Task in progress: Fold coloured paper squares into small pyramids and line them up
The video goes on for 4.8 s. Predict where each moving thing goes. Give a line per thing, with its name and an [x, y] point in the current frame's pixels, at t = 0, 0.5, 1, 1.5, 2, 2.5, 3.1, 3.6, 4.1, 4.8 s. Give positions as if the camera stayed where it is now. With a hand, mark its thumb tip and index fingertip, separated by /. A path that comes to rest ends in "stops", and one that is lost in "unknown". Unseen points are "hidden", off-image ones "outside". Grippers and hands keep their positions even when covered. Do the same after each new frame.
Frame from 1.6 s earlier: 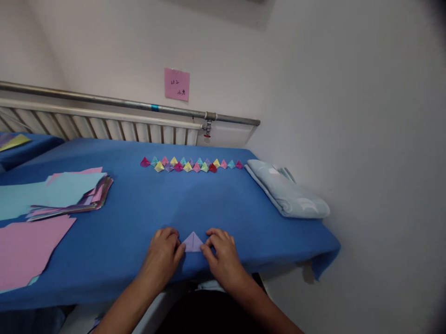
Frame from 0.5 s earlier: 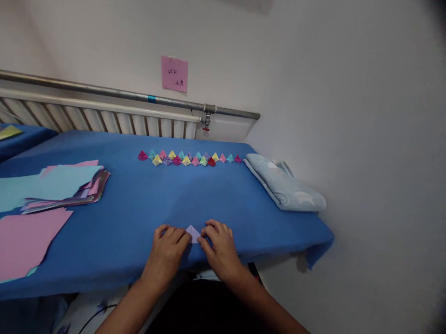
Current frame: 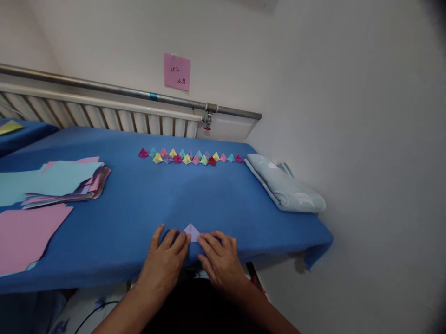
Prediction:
left hand: [177, 247]/[192, 236] [182, 250]/[193, 236] [185, 248]/[192, 235] [163, 256]/[184, 239] [159, 258]/[179, 238] [157, 259]/[172, 238] [181, 256]/[189, 239] [180, 257]/[190, 240] [187, 240]/[188, 242] [190, 235]/[187, 238]
right hand: [201, 254]/[196, 238] [183, 256]/[180, 231] [190, 253]/[184, 233] [188, 254]/[182, 235] [188, 254]/[183, 236] [187, 256]/[183, 236] [189, 257]/[185, 237] [196, 263]/[187, 229] [206, 252]/[203, 227] [203, 238]/[198, 236]

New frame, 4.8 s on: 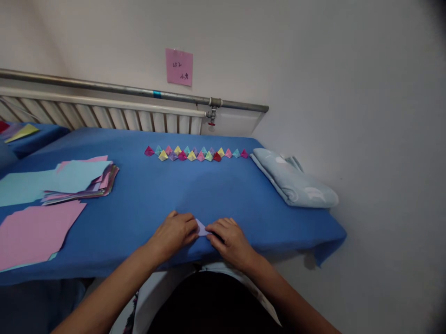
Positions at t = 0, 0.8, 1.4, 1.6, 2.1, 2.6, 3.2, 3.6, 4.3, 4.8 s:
lavender folded origami paper: [201, 229] [200, 219] [199, 211] [195, 210] [195, 205] [194, 206] [192, 206] [191, 204] [193, 203] [195, 204]
left hand: [197, 231]/[194, 233] [198, 230]/[198, 227] [188, 212]/[192, 217] [189, 209]/[193, 214] [191, 211]/[195, 217] [192, 213]/[197, 220] [187, 208]/[190, 216] [188, 206]/[190, 214] [188, 206]/[192, 203] [186, 207]/[192, 202]
right hand: [209, 234]/[205, 232] [204, 228]/[199, 228] [199, 216]/[200, 200] [201, 221]/[199, 206] [201, 218]/[195, 212] [203, 216]/[192, 207] [199, 208]/[193, 213] [200, 207]/[192, 206] [202, 203]/[195, 206] [202, 204]/[196, 192]

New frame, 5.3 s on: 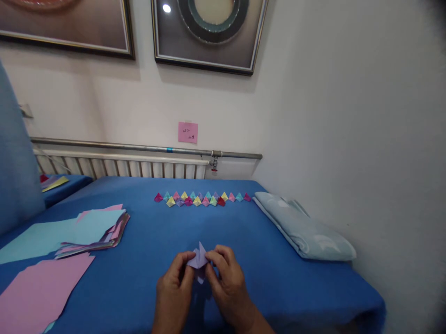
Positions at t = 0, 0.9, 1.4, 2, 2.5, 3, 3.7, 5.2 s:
lavender folded origami paper: [199, 258] [197, 263] [193, 266] [194, 267] [192, 270] [194, 281] [194, 280] [206, 288]
left hand: [193, 262]/[196, 256] [191, 258]/[192, 262] [194, 261]/[187, 255] [188, 263]/[188, 279] [196, 276]/[197, 282] [199, 285]/[197, 298] [201, 286]/[200, 300] [208, 295]/[206, 311]
right hand: [213, 263]/[204, 257] [210, 268]/[200, 264] [197, 267]/[199, 264] [201, 265]/[202, 255] [200, 273]/[200, 261] [203, 267]/[203, 280] [204, 274]/[205, 280] [209, 272]/[217, 271]

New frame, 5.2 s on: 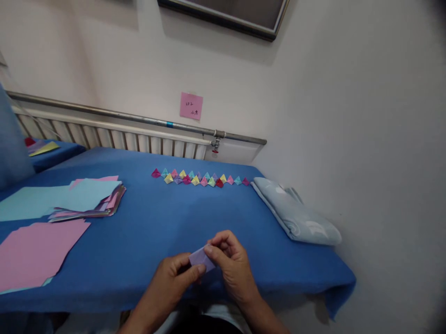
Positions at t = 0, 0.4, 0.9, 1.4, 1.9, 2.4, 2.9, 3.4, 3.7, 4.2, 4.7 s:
lavender folded origami paper: [202, 259] [205, 256] [197, 256] [202, 259] [216, 260] [221, 254] [220, 261] [211, 256] [207, 249] [204, 256] [205, 261]
left hand: [204, 265]/[200, 278] [204, 267]/[195, 284] [203, 259]/[207, 262] [205, 266]/[209, 262] [216, 270]/[209, 285] [228, 267]/[226, 277] [224, 274]/[222, 282] [210, 265]/[207, 278] [208, 261]/[205, 273] [196, 248]/[190, 265] [197, 256]/[195, 266]
right hand: [207, 245]/[214, 245] [211, 240]/[219, 242] [204, 242]/[211, 244] [209, 244]/[215, 243] [224, 243]/[231, 243] [233, 261]/[231, 273] [228, 256]/[228, 267] [218, 249]/[214, 258] [210, 257]/[211, 265] [209, 264]/[207, 270] [213, 259]/[214, 275]

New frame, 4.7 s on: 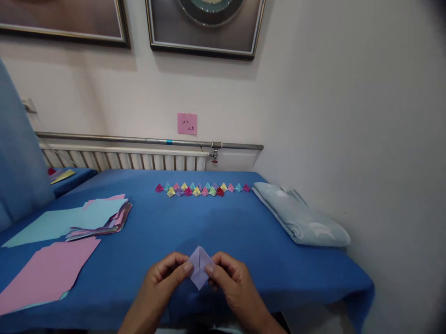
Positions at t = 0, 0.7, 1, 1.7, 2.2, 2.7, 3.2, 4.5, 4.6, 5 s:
lavender folded origami paper: [200, 266] [198, 260] [198, 255] stops
left hand: [192, 262]/[191, 272] [192, 255]/[192, 266] [195, 246]/[193, 259] [192, 253]/[199, 256] [191, 260]/[197, 257] [190, 258]/[195, 259] [192, 262]/[196, 256] [189, 259]/[199, 250] [190, 261]/[200, 251] [192, 254]/[201, 247]
right hand: [206, 263]/[208, 279] [204, 258]/[201, 259] [203, 250]/[199, 246] [205, 253]/[198, 256] [206, 264]/[200, 259] [207, 259]/[201, 257] [207, 255]/[202, 255] [206, 254]/[200, 255] [206, 253]/[200, 255] [207, 251]/[204, 257]

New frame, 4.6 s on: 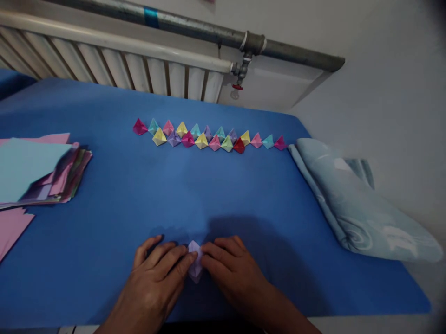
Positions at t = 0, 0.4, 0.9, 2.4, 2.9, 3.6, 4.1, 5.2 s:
lavender folded origami paper: [195, 261] [196, 261] [195, 261] [195, 264] [200, 264] [215, 252] [207, 266] [203, 266]
left hand: [182, 266]/[199, 254] [184, 263]/[201, 252] [178, 261]/[193, 249] [180, 250]/[192, 249] [197, 253]/[202, 246] [214, 258]/[199, 259] [191, 264]/[197, 268] [186, 277]/[196, 268]
right hand: [209, 265]/[199, 261] [210, 260]/[204, 263] [209, 253]/[202, 258] [212, 252]/[211, 258] [220, 253]/[218, 255] [223, 265]/[223, 273] [225, 262]/[215, 263] [222, 273]/[212, 275]

